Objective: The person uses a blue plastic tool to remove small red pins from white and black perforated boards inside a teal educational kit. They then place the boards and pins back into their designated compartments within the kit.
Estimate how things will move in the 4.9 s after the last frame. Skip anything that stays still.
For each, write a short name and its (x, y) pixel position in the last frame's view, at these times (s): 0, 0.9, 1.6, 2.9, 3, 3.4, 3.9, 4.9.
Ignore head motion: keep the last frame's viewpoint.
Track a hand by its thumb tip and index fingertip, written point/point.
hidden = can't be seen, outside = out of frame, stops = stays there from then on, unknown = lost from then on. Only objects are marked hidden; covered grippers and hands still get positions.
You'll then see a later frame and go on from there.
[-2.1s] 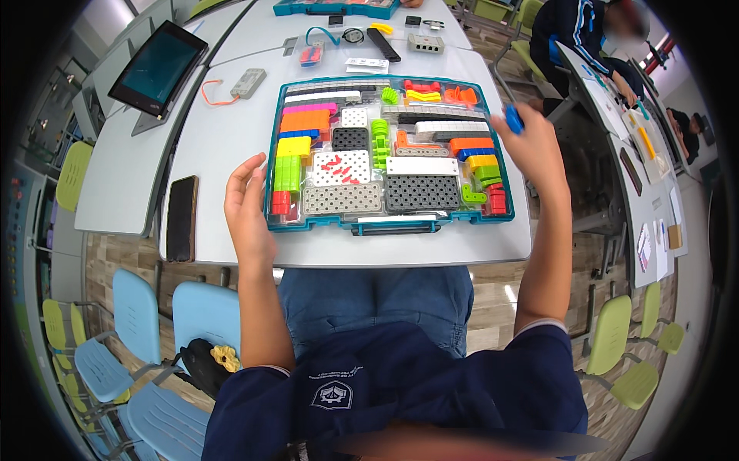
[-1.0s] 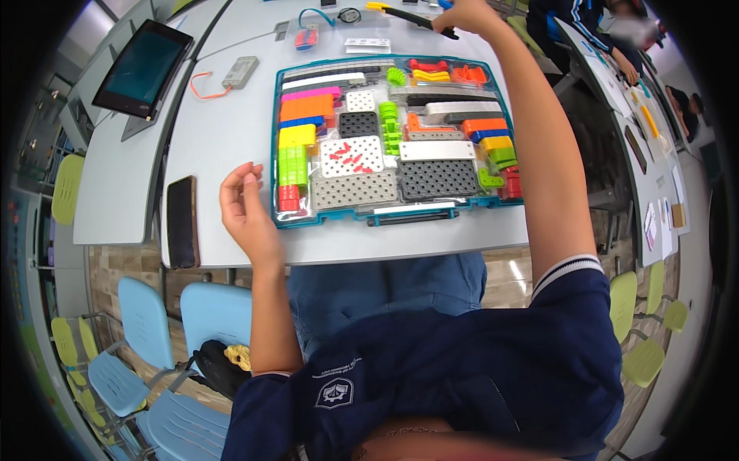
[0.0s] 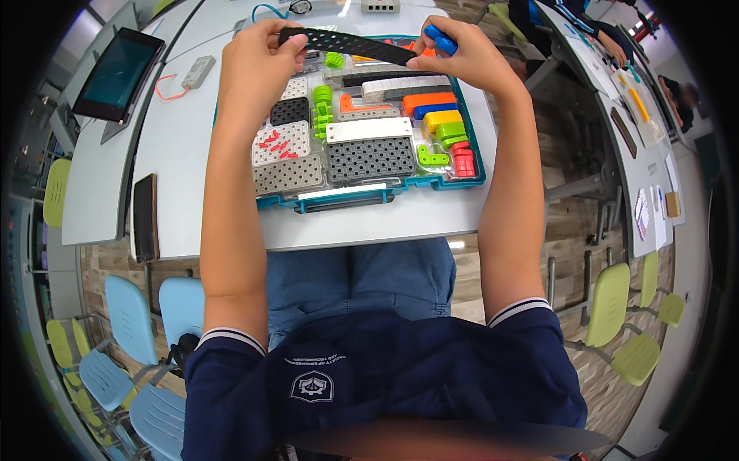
blue plastic pin remover tool: (440, 40) (426, 47) (433, 31) (318, 40) (310, 42) (313, 58) (350, 55) (406, 57)
long black perforated beam: (349, 45) (312, 68) (337, 79) (337, 79) (337, 79) (337, 79) (337, 79) (377, 76)
long black perforated beam: (349, 44) (309, 65) (221, 31) (178, 50) stops
left hand: (303, 37)/(297, 30) (267, 57)/(267, 49) (221, 30)/(221, 32) (186, 43)/(185, 42) (186, 43)/(185, 42) (188, 44)/(185, 42) (186, 45)/(183, 44) (188, 43)/(188, 40)
right hand: (409, 66)/(431, 49) (406, 58)/(419, 50) outside (303, 28)/outside (290, 33)/outside (304, 38)/(320, 19) outside (398, 74)/(402, 63)

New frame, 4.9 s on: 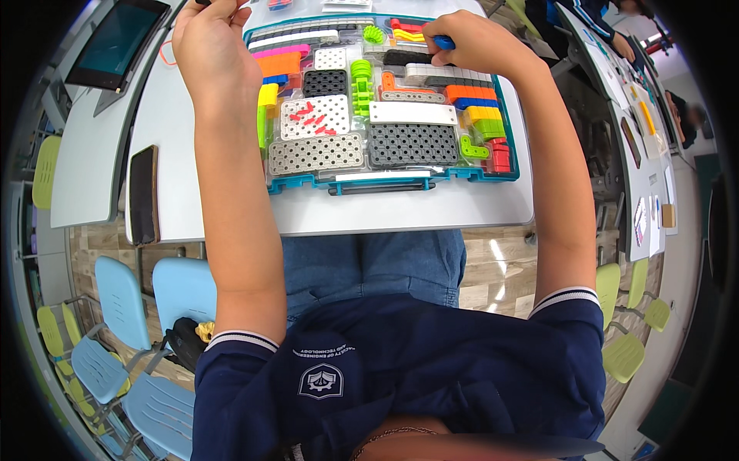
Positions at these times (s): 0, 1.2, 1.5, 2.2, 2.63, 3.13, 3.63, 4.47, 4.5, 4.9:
blue plastic pin remover tool: (443, 43) (479, 49) (476, 46) (482, 40) (499, 42) (492, 54) (486, 55) (485, 55) (486, 54) (499, 25)
long black perforated beam: (416, 58) (435, 65) stops
long black perforated beam: (203, 2) (411, 42) (410, 40) (433, 61) stops
left hand: outside (353, 31)/(347, 19) (352, 31)/(346, 18) (378, 54)/(377, 49) (362, 53)/(382, 51) outside outside outside outside (281, 0)/outside
right hand: (434, 58)/(439, 48) (459, 56)/(462, 46) (458, 53)/(460, 45) (469, 45)/(474, 38) (482, 34)/(494, 33) (496, 53)/(502, 45) (487, 56)/(494, 48) (487, 53)/(494, 45) (488, 50)/(495, 43) (490, 5)/(502, 0)

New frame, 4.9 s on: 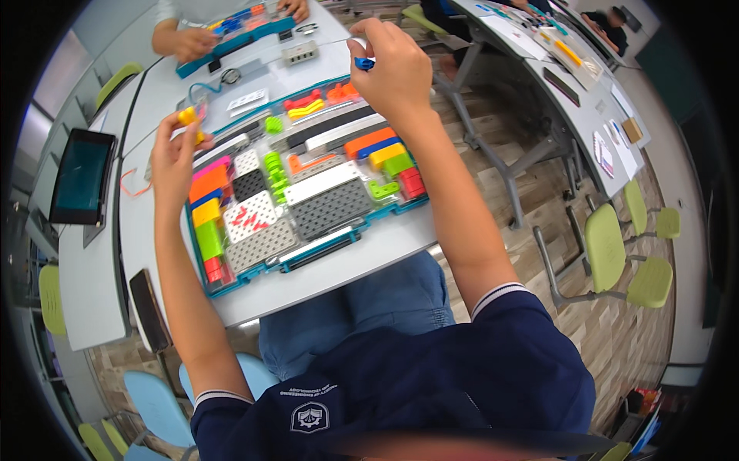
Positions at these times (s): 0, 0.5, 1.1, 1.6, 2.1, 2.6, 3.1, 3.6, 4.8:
blue plastic pin remover tool: (364, 63) (352, 68) (306, 111) (336, 71) (344, 74) (309, 89) (314, 96) (314, 96) (269, 93)
yellow bent beam: (191, 120) (229, 128) (241, 127) (287, 83) (317, 89) (312, 98) (306, 105) (300, 106) hidden
yellow bent beam: (188, 120) (227, 130) (236, 134) (226, 133) (224, 139) (223, 134) (222, 133) (224, 134) (221, 124)
left hand: (193, 124)/(191, 114) (231, 136)/(227, 117) (245, 139)/(223, 114) (237, 137)/(219, 119) (231, 141)/(219, 118) (221, 140)/(213, 118) (218, 140)/(204, 115) (221, 141)/(211, 114) (226, 136)/(213, 110)
right hand: (349, 49)/(355, 39) (323, 72)/(322, 58) (260, 132)/(257, 107) (294, 91)/(306, 85) (321, 83)/(333, 78) (305, 88)/(310, 85) (313, 98)/(299, 94) (311, 103)/(302, 94) (250, 126)/(249, 109)

